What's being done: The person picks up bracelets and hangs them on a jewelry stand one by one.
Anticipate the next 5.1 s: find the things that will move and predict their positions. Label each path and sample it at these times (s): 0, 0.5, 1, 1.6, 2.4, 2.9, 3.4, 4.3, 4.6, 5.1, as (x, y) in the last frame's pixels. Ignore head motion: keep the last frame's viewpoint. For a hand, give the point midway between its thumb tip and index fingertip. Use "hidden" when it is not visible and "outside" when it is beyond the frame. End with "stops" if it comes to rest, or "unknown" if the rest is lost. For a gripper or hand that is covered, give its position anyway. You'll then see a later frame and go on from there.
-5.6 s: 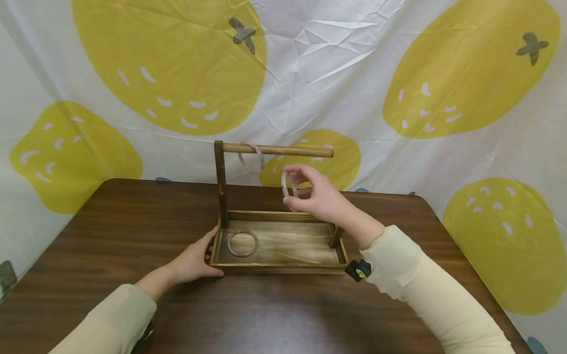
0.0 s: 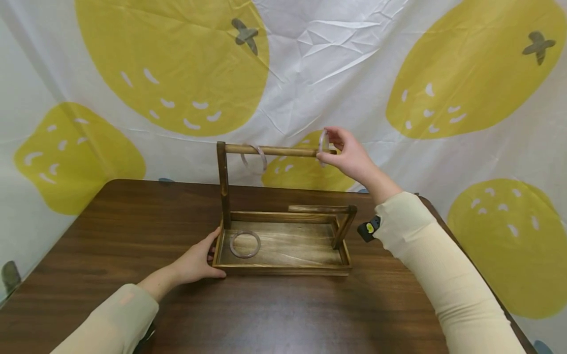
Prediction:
pale lilac bangle bracelet: (324, 148) (317, 147) (309, 147) (300, 148) (289, 150) (285, 151) (283, 153) (283, 159) stops
right hand: (322, 144) (315, 143) (307, 144) (299, 145) (288, 147) (283, 149) (279, 152) (279, 158) stops

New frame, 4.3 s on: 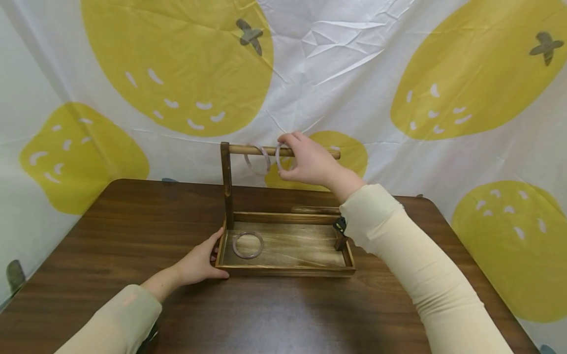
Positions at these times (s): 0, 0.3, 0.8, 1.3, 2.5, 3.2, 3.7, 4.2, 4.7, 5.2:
right hand: (283, 158) (283, 159) (282, 160) (280, 157) (276, 185) (264, 210) (256, 219) (247, 226) (244, 229) (246, 232)

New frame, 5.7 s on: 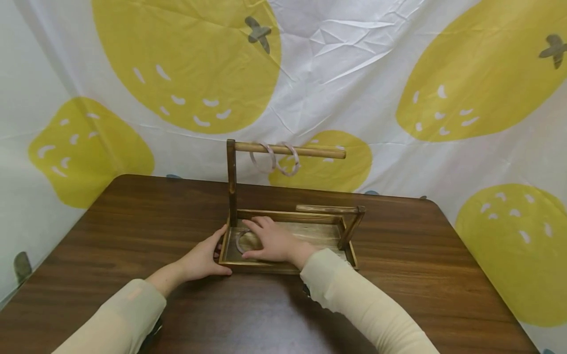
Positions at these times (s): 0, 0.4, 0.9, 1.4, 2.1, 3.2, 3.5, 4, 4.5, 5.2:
translucent pale pink bangle bracelet: (252, 242) (252, 242) (252, 242) (250, 243) (251, 243) (259, 235) (261, 233) (262, 230) (260, 226) (262, 222)
right hand: (248, 234) (247, 235) (246, 238) (247, 240) (251, 238) (257, 232) (259, 230) (260, 227) (258, 224) (261, 220)

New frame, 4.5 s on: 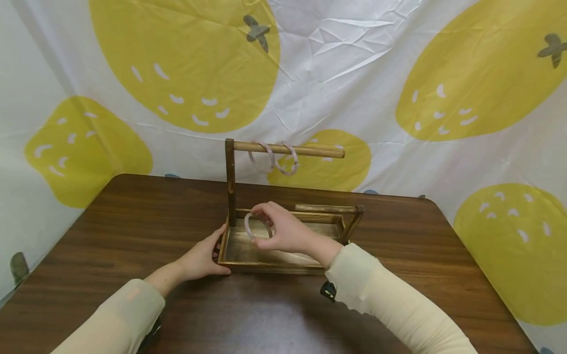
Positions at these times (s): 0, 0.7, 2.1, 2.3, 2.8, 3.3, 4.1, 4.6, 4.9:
translucent pale pink bangle bracelet: (259, 226) (261, 221) (293, 192) (298, 189) (324, 179) (342, 173) (351, 166) (350, 161) (348, 159)
right hand: (257, 224) (260, 219) (292, 189) (298, 186) (323, 173) (340, 166) (350, 159) (350, 154) (347, 153)

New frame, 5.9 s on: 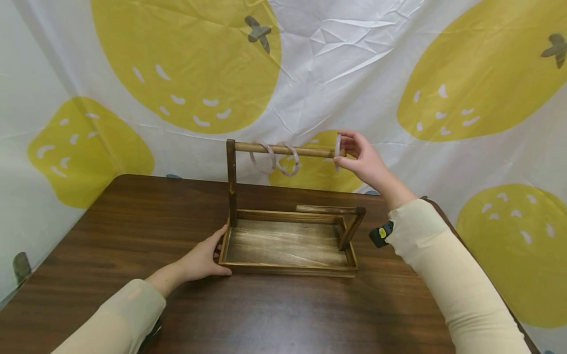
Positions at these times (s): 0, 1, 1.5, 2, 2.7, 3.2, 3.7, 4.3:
translucent pale pink bangle bracelet: (338, 152) (325, 148) (318, 148) (313, 150) (312, 155) (312, 158) stops
right hand: (337, 146) (324, 145) (317, 145) (311, 150) (309, 155) (309, 159) stops

